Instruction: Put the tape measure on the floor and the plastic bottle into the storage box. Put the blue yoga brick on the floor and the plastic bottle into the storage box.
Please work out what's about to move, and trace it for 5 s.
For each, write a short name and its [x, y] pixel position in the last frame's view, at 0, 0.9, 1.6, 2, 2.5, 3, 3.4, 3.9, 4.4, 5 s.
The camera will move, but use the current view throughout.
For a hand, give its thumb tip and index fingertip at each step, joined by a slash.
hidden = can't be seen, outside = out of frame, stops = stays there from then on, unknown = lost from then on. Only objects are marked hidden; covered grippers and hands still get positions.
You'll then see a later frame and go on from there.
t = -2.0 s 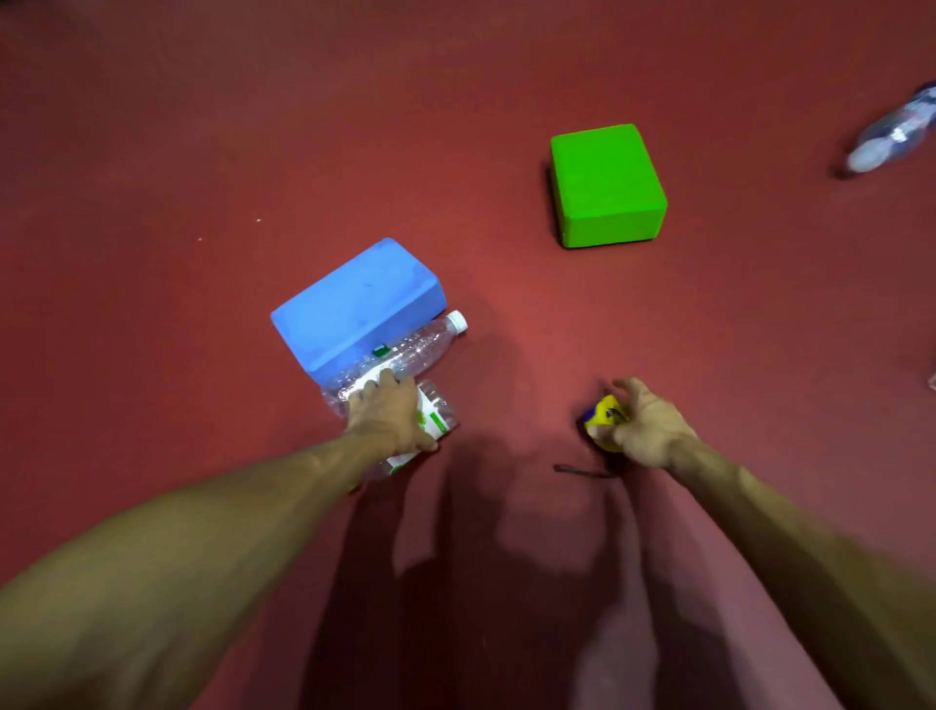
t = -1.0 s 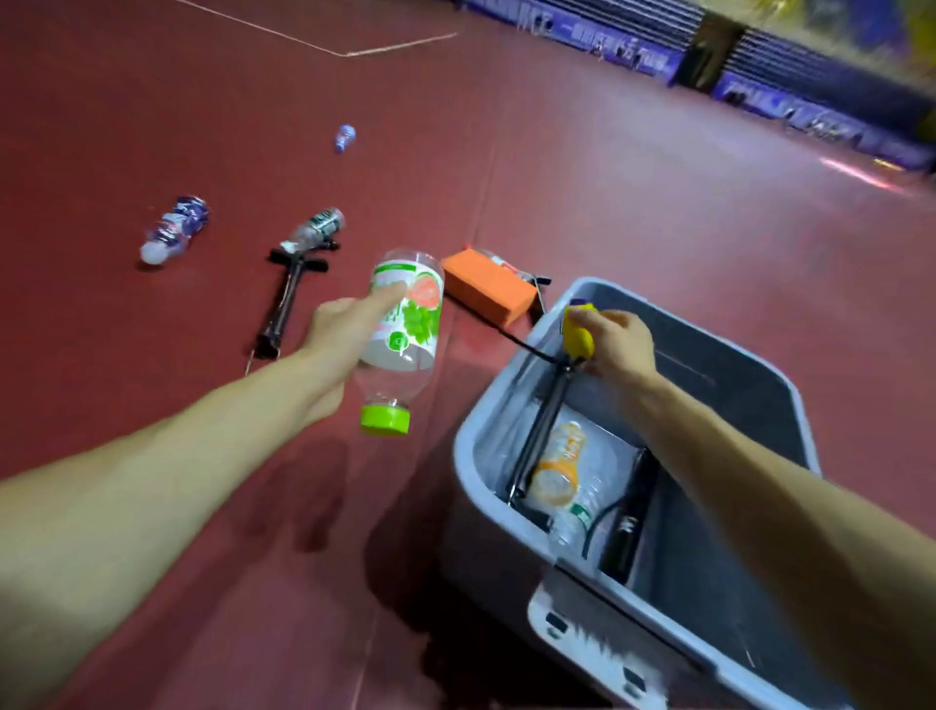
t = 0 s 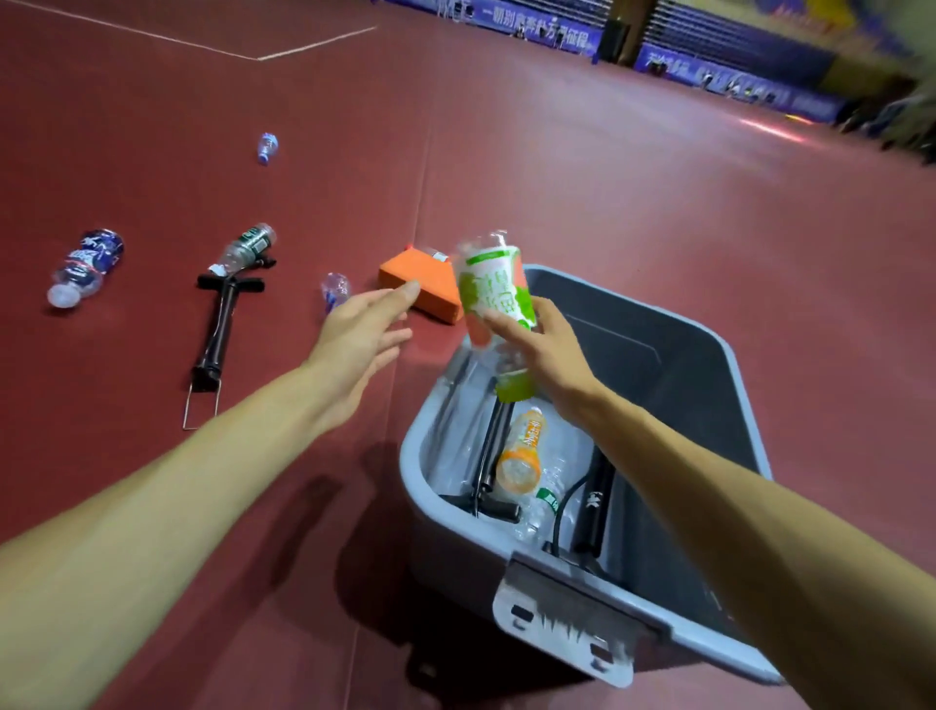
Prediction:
wide bottle with lime green cap: [497, 312] hidden hidden hidden hidden hidden [564, 541] stops
blue yoga brick: outside outside outside outside outside outside [226, 233] [439, 284] [487, 282] [608, 416]
tall clear bottle with white cap: outside outside hidden outside outside outside [423, 200] [537, 454] stops
left hand: [414, 287]/[412, 295] outside unknown
right hand: [477, 312]/[493, 312] outside outside outside outside [129, 415]/[148, 372] [436, 197]/[466, 201] [524, 378]/[531, 418] [544, 319]/[533, 344] [642, 421]/[646, 434]

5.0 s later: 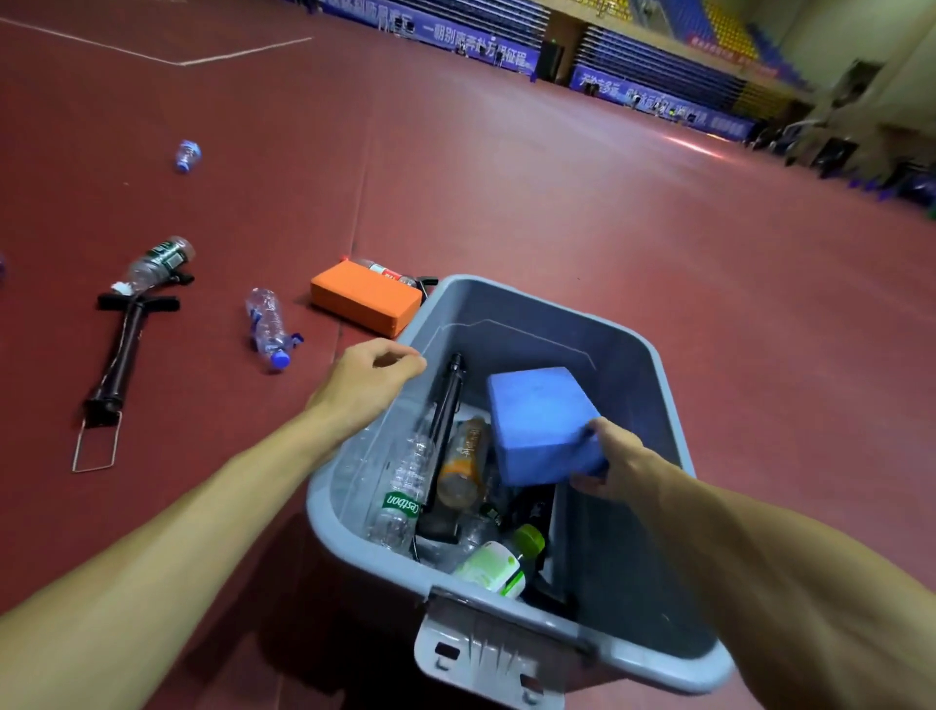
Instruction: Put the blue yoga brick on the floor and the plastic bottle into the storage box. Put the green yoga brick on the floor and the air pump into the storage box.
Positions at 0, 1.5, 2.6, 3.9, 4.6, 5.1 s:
blue yoga brick: [544, 425] hidden hidden [534, 446] stops
green yoga brick: outside outside outside outside [19, 114] [392, 260]
black air pump with wire foot stand: [120, 362] [120, 362] [120, 362] [97, 397] [394, 288] [494, 398]
left hand: [423, 359]/[423, 359] outside outside outside outside [398, 225]/[336, 206]
right hand: [575, 428]/[580, 441] outside outside [8, 429]/[49, 429] [295, 211]/[328, 213] [481, 379]/[500, 384]

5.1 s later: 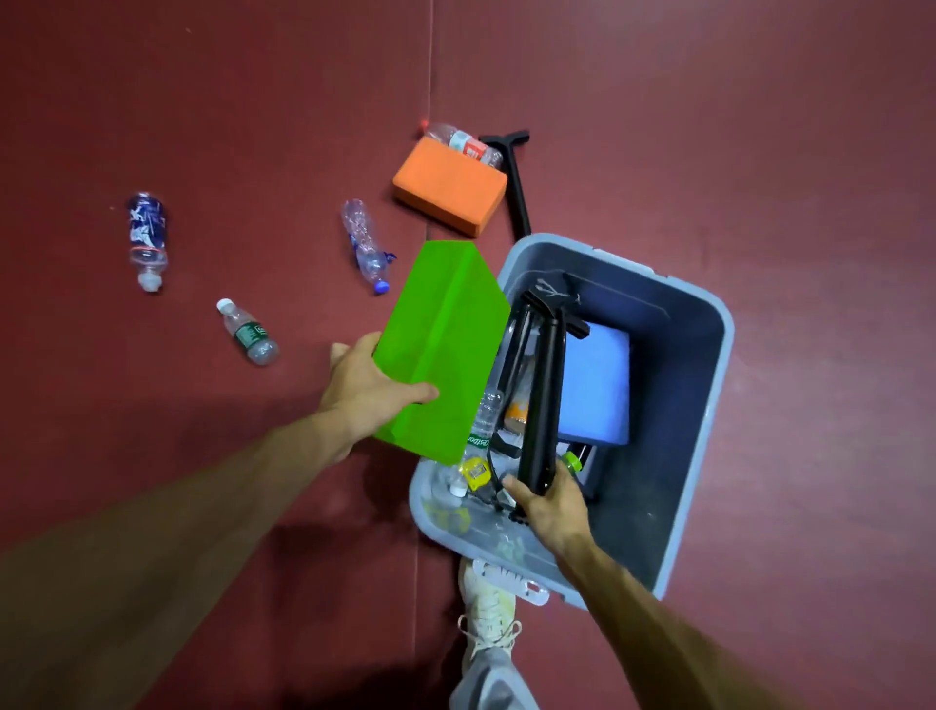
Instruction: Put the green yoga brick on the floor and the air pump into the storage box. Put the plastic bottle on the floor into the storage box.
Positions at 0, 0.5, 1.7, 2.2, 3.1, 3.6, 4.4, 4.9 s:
green yoga brick: [443, 348] [513, 377] [583, 486] stops
black air pump with wire foot stand: [543, 398] [514, 398] stops
small bottle with dark green label: [249, 332] [249, 332] [249, 332] [249, 332] [249, 332] [269, 325] [322, 194] [493, 318]
crumpled clear bottle with blue cap: [366, 246] [366, 246] [366, 246] [366, 246] [366, 246] [365, 245] [372, 207] [580, 398]
left hand: [436, 386]/[389, 331] [502, 418]/[470, 363] [470, 439]/[476, 423] [47, 338]/[50, 326] [203, 217]/[206, 227] [277, 307]/[256, 325] [301, 153]/[296, 147] [511, 280]/[498, 267]
right hand: [504, 479]/[522, 470] [560, 428]/[543, 442] [566, 491]/[567, 473] [228, 345]/[244, 329] [326, 216]/[356, 213] [354, 262]/[380, 252] [333, 195]/[372, 214] [557, 354]/[581, 407]

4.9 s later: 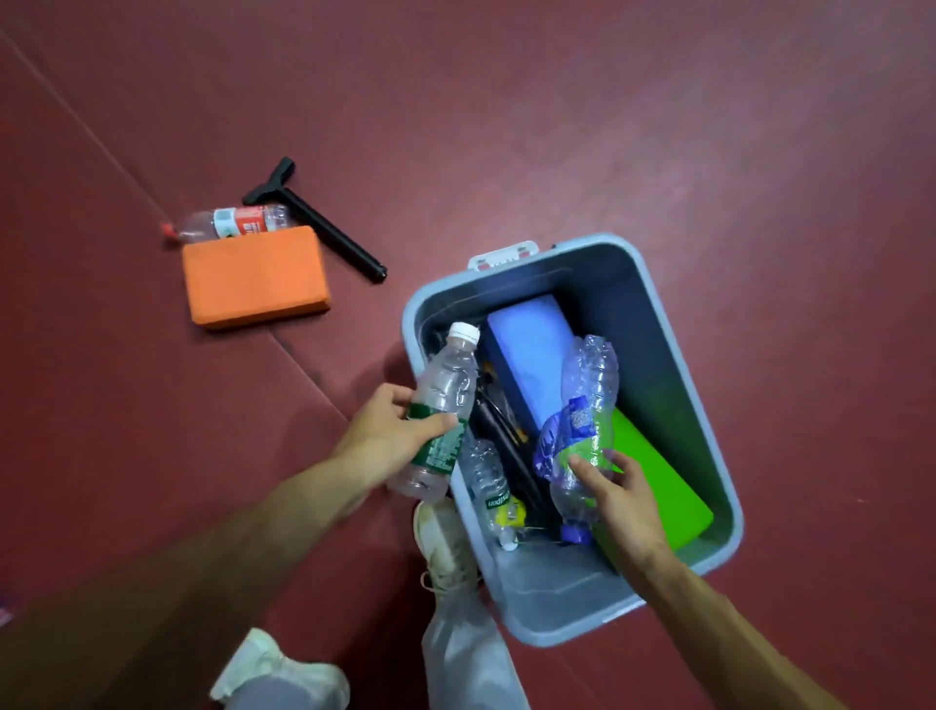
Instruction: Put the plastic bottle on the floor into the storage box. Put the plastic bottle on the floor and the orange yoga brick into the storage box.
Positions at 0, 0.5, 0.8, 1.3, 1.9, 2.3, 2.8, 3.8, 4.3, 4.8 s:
small bottle with dark green label: [440, 413] [478, 346] stops
crumpled clear bottle with blue cap: [584, 436] [564, 388] [564, 388] [564, 388] [564, 388] [564, 388] [564, 388] [564, 388] [564, 388] hidden
sports drink bottle with dark blue label: outside outside outside outside outside [35, 547] [144, 348] [157, 303] [96, 334] [431, 380]
orange yoga brick: [256, 277] [256, 277] [256, 277] [256, 277] [256, 277] [256, 277] [256, 277] [227, 280] [233, 310] [585, 425]
left hand: [459, 411]/[427, 397] [476, 387]/[448, 379] [264, 384]/[262, 374] outside outside [12, 553]/[5, 576] [126, 354]/[107, 355] [126, 297]/[137, 306] [5, 371]/outside [432, 415]/[410, 381]
right hand: [559, 447]/[592, 445] [565, 430]/[575, 418] [368, 389]/[384, 381] outside outside [60, 500]/[79, 490] [200, 314]/[248, 311] [187, 279]/[272, 275] [199, 345]/[252, 370] [592, 473]/[588, 513]

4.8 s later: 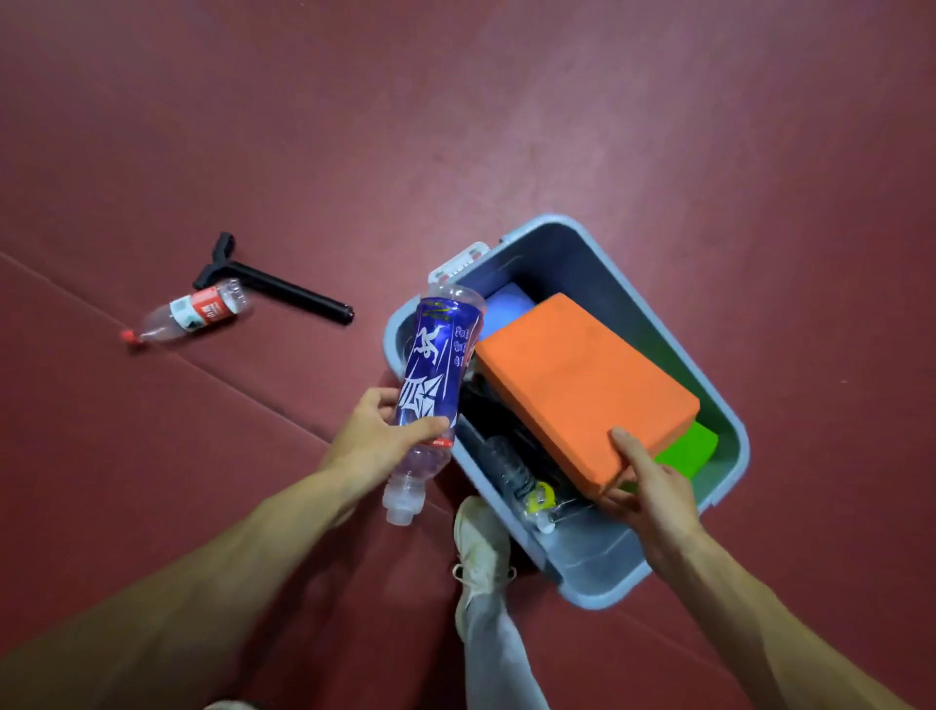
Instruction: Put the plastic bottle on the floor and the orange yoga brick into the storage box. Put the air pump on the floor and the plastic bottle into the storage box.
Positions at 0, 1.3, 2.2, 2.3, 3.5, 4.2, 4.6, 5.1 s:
sports drink bottle with dark blue label: [433, 395] [558, 444] [547, 485] stops
orange yoga brick: [585, 391] [526, 352] stops
bottle with red label and cap: [190, 312] [190, 312] [190, 312] [190, 312] [213, 320] [168, 284] [386, 374] [473, 382]
black T-handle hand pump: [278, 287] [278, 287] [278, 287] [278, 287] [272, 285] [301, 244] [603, 401] [558, 481]
left hand: [446, 425]/[417, 401] [624, 508]/[598, 472] [235, 348]/[242, 336] [142, 337]/[152, 324] [215, 325]/[192, 306] [138, 244]/[138, 255] [410, 356]/[376, 353] [518, 362]/[489, 373]
right hand: [605, 430]/[612, 467] [606, 457]/[614, 421] [387, 373]/[387, 362] [314, 353]/[320, 344] [283, 300]/[294, 288] [311, 287]/[318, 261] [595, 436]/[603, 412] [582, 523]/[573, 481]

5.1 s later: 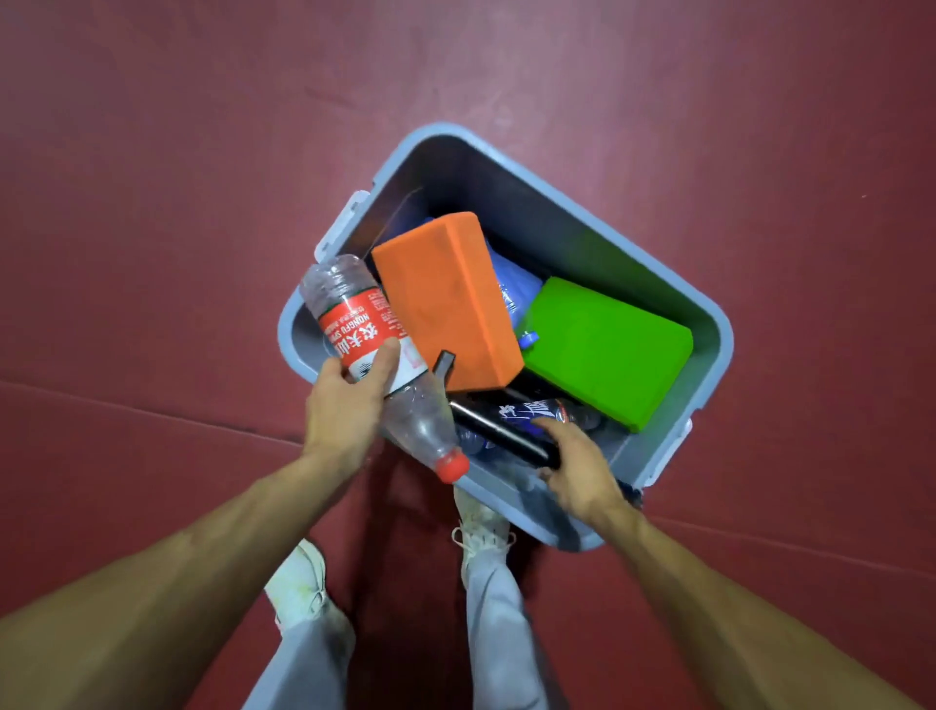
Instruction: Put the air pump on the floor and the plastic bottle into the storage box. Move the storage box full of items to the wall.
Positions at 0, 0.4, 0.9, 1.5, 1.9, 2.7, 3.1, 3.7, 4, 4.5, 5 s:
blue yoga brick: [512, 285] [512, 285] [512, 285] [512, 285] [512, 285] [507, 285] [510, 250] hidden hidden hidden hidden
green yoga brick: [604, 351] [604, 351] [604, 351] [604, 351] [604, 351] [611, 352] [644, 311] hidden hidden hidden hidden
black air pump with wire foot stand: [394, 352] [394, 352] [394, 352] [394, 352] [394, 352] [394, 345] [361, 344] hidden hidden hidden hidden
small bottle with dark green label: [371, 303] [371, 303] [371, 303] [371, 303] [371, 303] [374, 308] [348, 296] hidden hidden hidden hidden
crumpled clear bottle with blue cap: [512, 315] [512, 315] [512, 315] [512, 315] [512, 315] [513, 304] [516, 268] hidden hidden hidden hidden
sports drink bottle with dark blue label: [529, 414] [529, 414] [529, 414] [529, 414] [529, 414] [508, 446] [529, 434] [810, 235] outside outside outside
orange yoga brick: [448, 300] [448, 300] [448, 300] [448, 300] [448, 300] [453, 299] [443, 271] hidden hidden hidden hidden
bottle with red label and cap: [383, 363] [443, 352] [456, 375] [562, 337] [562, 337] [558, 335] [574, 297] hidden hidden hidden hidden
black T-handle hand pump: [512, 436] [522, 459] [534, 426] [534, 426] [534, 426] [505, 408] [526, 397] hidden hidden hidden hidden
gray plastic storage box: [505, 337] [505, 337] [505, 337] [505, 337] [509, 334] [509, 333] [509, 315] hidden hidden hidden hidden
left hand: [394, 340]/[380, 357] [477, 340]/[454, 348] [494, 372]/[456, 366] [471, 323]/[469, 323] [368, 330]/[368, 325] [343, 286]/[329, 286] [308, 264]/[284, 260] unknown
right hand: [547, 474]/[532, 429] [547, 492]/[537, 466] [526, 398]/[512, 395] [627, 442]/[629, 433] [606, 497]/[626, 493] [605, 478]/[613, 484] [662, 458]/[672, 466] unknown

